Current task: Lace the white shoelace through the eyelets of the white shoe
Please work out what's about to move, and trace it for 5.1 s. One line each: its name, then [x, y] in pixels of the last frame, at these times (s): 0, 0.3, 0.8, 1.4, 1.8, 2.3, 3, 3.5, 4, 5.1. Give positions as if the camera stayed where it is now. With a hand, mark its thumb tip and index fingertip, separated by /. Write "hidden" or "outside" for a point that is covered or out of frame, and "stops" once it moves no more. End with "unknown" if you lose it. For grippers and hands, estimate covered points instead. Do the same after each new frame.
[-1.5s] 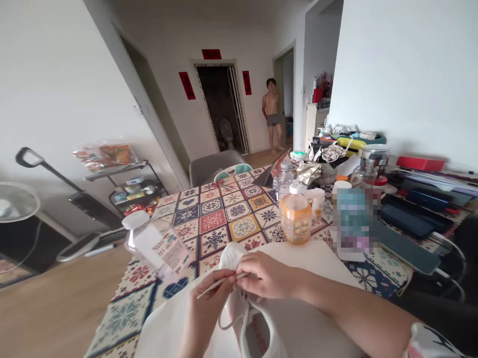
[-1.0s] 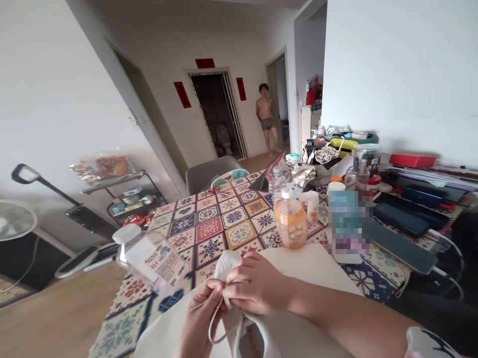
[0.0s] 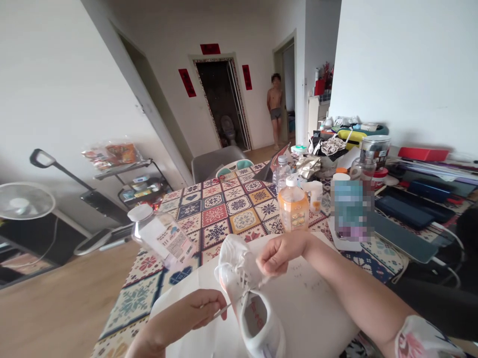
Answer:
white shoelace: [245, 289] [245, 285] [245, 290] [238, 265] [235, 264] [241, 258] [240, 258] [236, 260] [236, 260] [241, 271]
left hand: [228, 302]/[225, 324] [240, 319]/[230, 338] [240, 324]/[233, 333] [225, 276]/[225, 285] [224, 274]/[227, 281] [237, 268]/[234, 271] [241, 263]/[234, 261] [238, 261]/[228, 258] [240, 260]/[231, 259] [242, 274]/[237, 264]
right hand: [268, 277]/[274, 276] [258, 288]/[263, 283] [269, 298]/[273, 294] [257, 263]/[264, 269] [252, 251]/[250, 263] [236, 260]/[238, 261] [236, 253]/[239, 254] [237, 266]/[238, 262] [234, 271]/[237, 259] [243, 273]/[249, 272]

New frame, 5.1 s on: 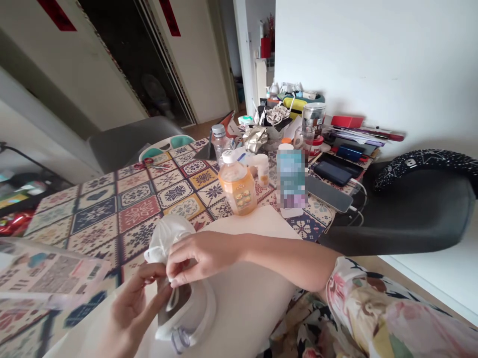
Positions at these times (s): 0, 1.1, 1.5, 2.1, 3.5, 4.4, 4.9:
white shoelace: [171, 283] [133, 288] [156, 290] [158, 291] [166, 274] [168, 273] [162, 287]
left hand: [174, 285]/[169, 274] [72, 331]/[91, 324] unknown
right hand: [172, 288]/[180, 284] [168, 276]/[179, 269] [175, 235]/[182, 238] [157, 299]/[173, 295] [187, 207]/[200, 219] [195, 272]/[197, 267] [177, 273]/[183, 268]

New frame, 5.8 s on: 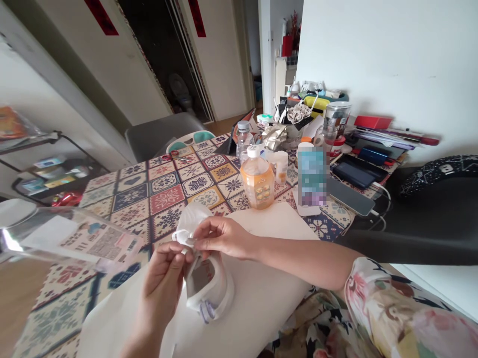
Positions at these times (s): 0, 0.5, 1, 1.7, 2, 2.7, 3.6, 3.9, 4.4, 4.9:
white shoelace: [191, 255] [187, 250] [195, 249] [192, 258] [191, 257] [191, 257] [190, 263] [193, 273] [191, 268] [194, 271]
left hand: [186, 253]/[182, 251] [190, 249]/[182, 237] [195, 253]/[190, 253] [191, 250]/[190, 255] [194, 248]/[193, 255] [180, 247]/[179, 251] [190, 262]/[193, 262] [190, 261]/[194, 263] [203, 261]/[191, 273] [203, 263]/[191, 275]
right hand: [188, 250]/[194, 241] [185, 262]/[190, 251] [186, 243]/[194, 238] [192, 267]/[193, 256] [191, 255]/[193, 260] [193, 267]/[204, 266] [187, 267]/[193, 268] [211, 276]/[221, 271] [214, 267]/[213, 266] [212, 264]/[211, 263]

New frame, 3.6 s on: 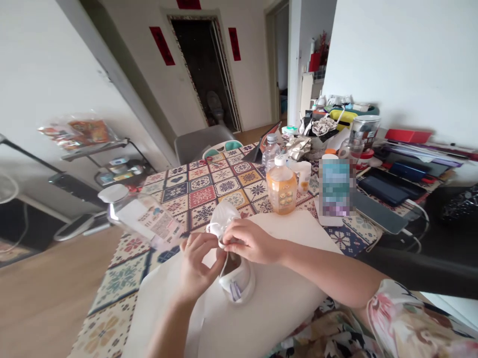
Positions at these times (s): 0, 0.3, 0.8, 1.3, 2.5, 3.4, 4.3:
white shoelace: [223, 249] [227, 255] [223, 253] [226, 256] [213, 247] [230, 246] [226, 244]
left hand: [222, 248]/[224, 249] [222, 248]/[225, 251] [233, 249]/[222, 258] [233, 250]/[222, 260] [158, 262]/[175, 258] [228, 254]/[227, 247] [233, 246]/[228, 247]
right hand: [222, 251]/[226, 252] [245, 254]/[251, 254] [241, 256]/[241, 254] [239, 254]/[239, 252] [251, 206]/[254, 215] [229, 228]/[241, 236] [229, 242]/[232, 248]

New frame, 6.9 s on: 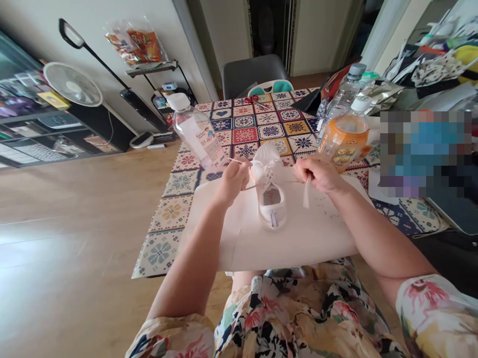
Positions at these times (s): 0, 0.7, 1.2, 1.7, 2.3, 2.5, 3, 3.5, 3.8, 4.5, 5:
white shoelace: [267, 180] [269, 180] [270, 176] [270, 175] [272, 175] [269, 176] [270, 178] [268, 182] [268, 185] [264, 187] [272, 190]
left hand: [251, 161]/[249, 170] [253, 181]/[251, 189] [258, 178]/[261, 182] [272, 181]/[267, 170] [273, 178]/[266, 179] [272, 178]/[265, 178] [271, 176]/[268, 179] [268, 173]/[262, 181] [266, 172]/[261, 178] [256, 171]/[258, 173] [269, 187]/[268, 185]
right hand: [295, 161]/[309, 180] [292, 178]/[294, 184] [286, 169]/[282, 172] [272, 176]/[273, 176] [275, 169]/[278, 170] [272, 179]/[270, 175] [271, 183]/[270, 185] [271, 189]/[276, 193] [273, 198]/[281, 203] [269, 184]/[265, 185] [288, 192]/[283, 187]

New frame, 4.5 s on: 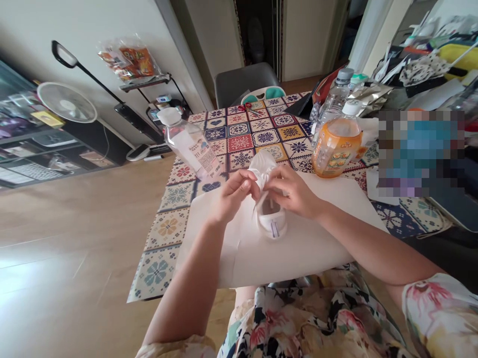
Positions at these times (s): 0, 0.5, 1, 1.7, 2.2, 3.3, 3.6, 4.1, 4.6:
white shoelace: [261, 196] [269, 199] [263, 195] [268, 188] [265, 193] [268, 192] [266, 180] [267, 183] [267, 188]
left hand: [252, 181]/[254, 182] [267, 196]/[266, 194] [273, 199]/[266, 196] [212, 170]/[226, 185] [269, 194]/[266, 191] [271, 191]/[267, 190] [228, 162]/[228, 173] [246, 176]/[238, 182] [255, 191]/[248, 203]
right hand: [267, 192]/[262, 194] [285, 202]/[280, 196] [276, 197]/[274, 196] [320, 144]/[313, 159] [270, 198]/[267, 197] [273, 194]/[268, 196] [307, 154]/[302, 163] [291, 174]/[302, 181] [276, 197]/[283, 196]

